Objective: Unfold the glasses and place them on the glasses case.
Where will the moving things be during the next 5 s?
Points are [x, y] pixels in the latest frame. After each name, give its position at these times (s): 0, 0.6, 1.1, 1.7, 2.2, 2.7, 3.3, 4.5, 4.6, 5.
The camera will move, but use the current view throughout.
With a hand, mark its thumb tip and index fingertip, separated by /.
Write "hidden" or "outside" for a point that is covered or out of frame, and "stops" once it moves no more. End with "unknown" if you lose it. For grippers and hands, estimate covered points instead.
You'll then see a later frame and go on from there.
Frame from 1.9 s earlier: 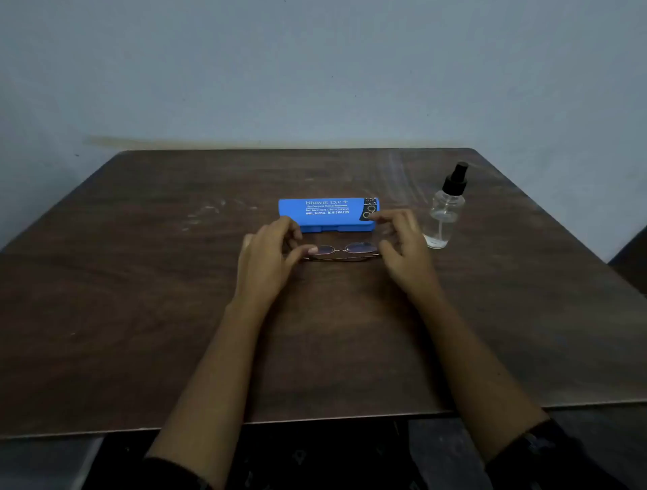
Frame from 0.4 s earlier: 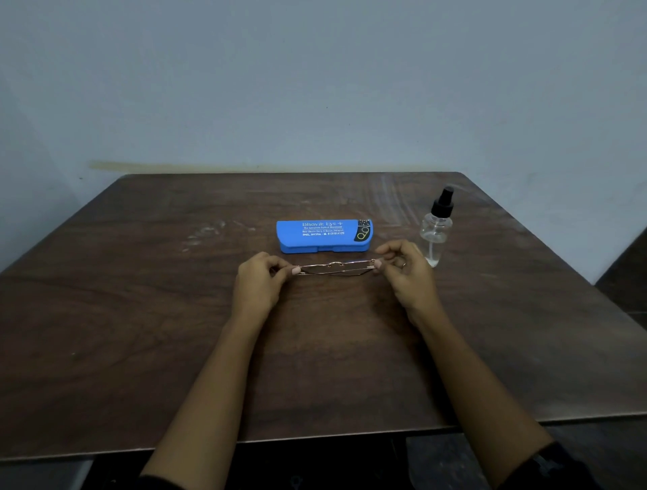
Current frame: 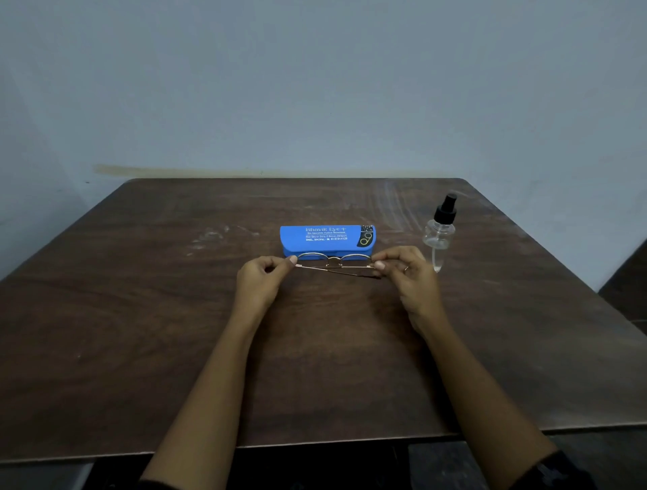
metal-framed eyeglasses: [335, 262] [335, 267] [343, 275] [338, 276] [337, 274] [337, 272] [342, 276] [339, 267] stops
left hand: [293, 255]/[293, 270] [292, 257]/[289, 272] [313, 273]/[316, 267] [303, 266]/[307, 261] [295, 257]/[300, 255] [290, 257]/[296, 256] [292, 259]/[299, 262] stops

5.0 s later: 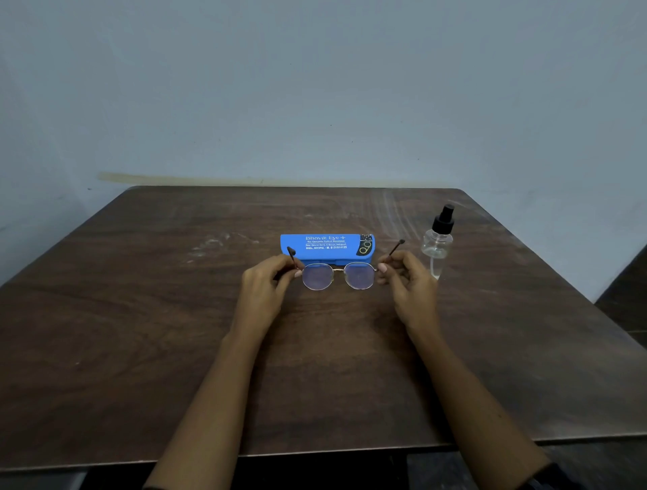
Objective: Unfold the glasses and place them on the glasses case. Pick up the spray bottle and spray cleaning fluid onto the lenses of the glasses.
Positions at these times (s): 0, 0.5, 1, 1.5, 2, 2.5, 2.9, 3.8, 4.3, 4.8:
metal-framed eyeglasses: [339, 272] [337, 274] [336, 273] [336, 270] [335, 270] [325, 256] [319, 251] [317, 248] stops
clear spray bottle with black nozzle: [437, 245] [437, 245] [437, 245] [437, 245] [434, 244] [413, 268] [376, 287] [328, 286] [328, 288] [360, 280]
left hand: [294, 272]/[298, 269] [291, 272]/[294, 271] [292, 270]/[292, 272] [292, 270]/[293, 270] [292, 268]/[293, 268] [282, 259]/[284, 258] [275, 256]/[279, 253] [273, 250]/[279, 248] stops
right hand: [383, 265]/[381, 261] [382, 266]/[379, 257] [424, 247]/[432, 231] [403, 243]/[457, 198] [420, 246]/[462, 198] [399, 256]/[432, 208] [356, 285]/[362, 230] [312, 282]/[303, 237] [312, 280]/[306, 240] [345, 273]/[343, 227]

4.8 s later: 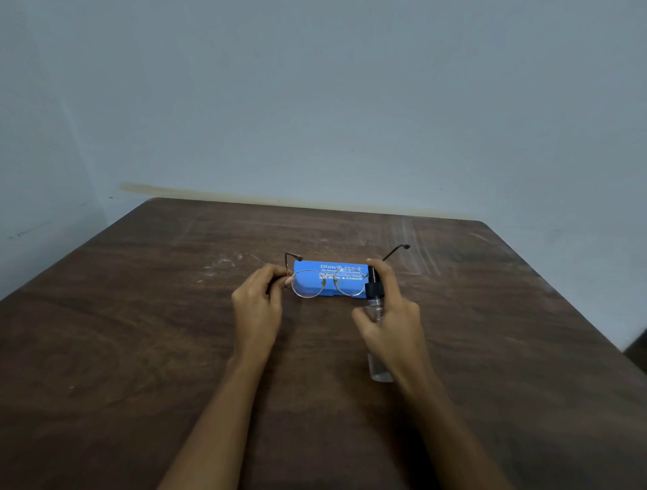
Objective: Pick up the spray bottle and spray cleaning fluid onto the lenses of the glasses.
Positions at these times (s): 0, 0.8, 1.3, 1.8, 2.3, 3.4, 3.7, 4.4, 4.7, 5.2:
metal-framed eyeglasses: [329, 280] [329, 281] [329, 281] [329, 281] [329, 281] [307, 249] [311, 251] [316, 254] [320, 257] [320, 259]
clear spray bottle with black nozzle: [377, 322] [378, 323] [378, 322] [380, 322] [379, 324] [355, 318] [340, 302] [336, 316] stops
right hand: [361, 312]/[363, 262] [360, 313]/[363, 267] [362, 312]/[364, 263] [361, 313]/[364, 265] [362, 313]/[366, 270] [334, 308]/[336, 257] [320, 296]/[321, 245] [316, 313]/[308, 254] [321, 311]/[315, 263] [320, 313]/[313, 263]

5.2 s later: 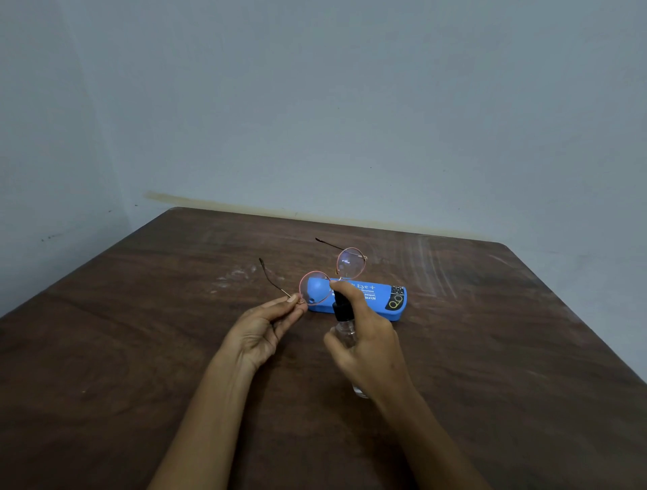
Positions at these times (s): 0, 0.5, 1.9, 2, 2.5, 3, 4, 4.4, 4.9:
metal-framed eyeglasses: [333, 277] [333, 277] [340, 284] [340, 284] [341, 285] [342, 286] [341, 286] [342, 289] [352, 301]
clear spray bottle with black nozzle: [349, 338] [368, 328] [388, 325] [388, 325] [385, 327] [386, 329] [392, 323] [410, 310] [456, 308]
left hand: [293, 305]/[300, 298] [293, 304]/[300, 299] [297, 308]/[307, 307] [297, 309]/[307, 307] [297, 309]/[306, 307] [298, 309]/[307, 308] [297, 310]/[307, 309] [299, 313]/[307, 308] [307, 317]/[315, 313]
right hand: [330, 333]/[325, 283] [354, 321]/[354, 265] [371, 318]/[372, 264] [372, 318]/[374, 266] [369, 320]/[371, 270] [370, 320]/[372, 275] [372, 313]/[387, 262] [402, 311]/[421, 251] [441, 305]/[477, 256]

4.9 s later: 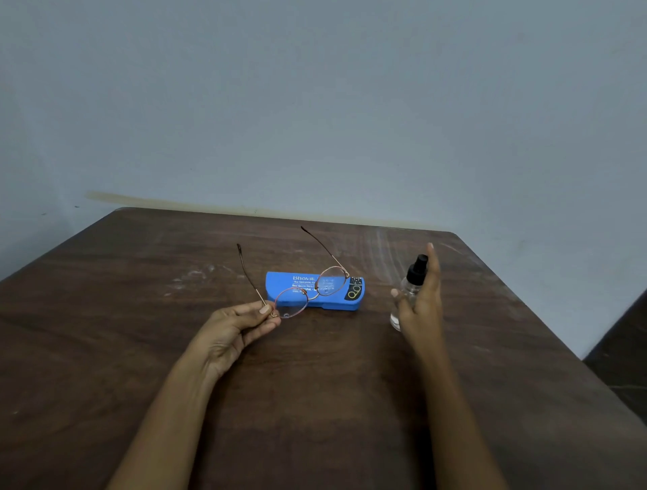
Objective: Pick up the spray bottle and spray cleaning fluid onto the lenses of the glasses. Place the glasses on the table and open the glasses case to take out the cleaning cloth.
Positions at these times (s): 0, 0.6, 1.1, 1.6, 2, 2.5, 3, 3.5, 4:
metal-framed eyeglasses: [311, 293] [316, 301] [320, 309] [312, 310] [312, 312] [314, 310] [314, 312] stops
left hand: [267, 312]/[274, 307] [272, 314]/[279, 310] [275, 310]/[282, 298] [265, 305]/[269, 294] [267, 311]/[272, 301] [270, 314]/[271, 302] [267, 322]/[272, 307] [264, 324]/[271, 313] [252, 315]/[268, 312]
right hand: [395, 291]/[425, 244] [418, 275]/[446, 248] [361, 289]/[353, 280] [353, 299]/[351, 292] [352, 307]/[350, 300] [364, 313]/[355, 307] [356, 326]/[353, 313] [354, 329]/[358, 321] [353, 326]/[357, 320]

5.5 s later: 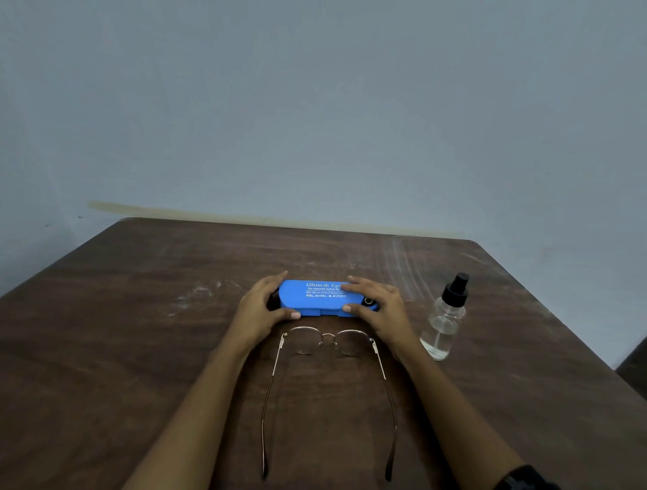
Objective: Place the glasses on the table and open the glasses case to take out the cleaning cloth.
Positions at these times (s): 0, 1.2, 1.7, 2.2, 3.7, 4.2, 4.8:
left hand: [296, 311]/[287, 270] [296, 295]/[281, 265] [296, 294]/[280, 264] [292, 309]/[283, 271] stops
right hand: [344, 305]/[343, 284] [337, 302]/[336, 284] [336, 298]/[335, 280] [353, 283]/[350, 270] [372, 279]/[378, 265] [368, 289]/[365, 287] [371, 289]/[369, 292]

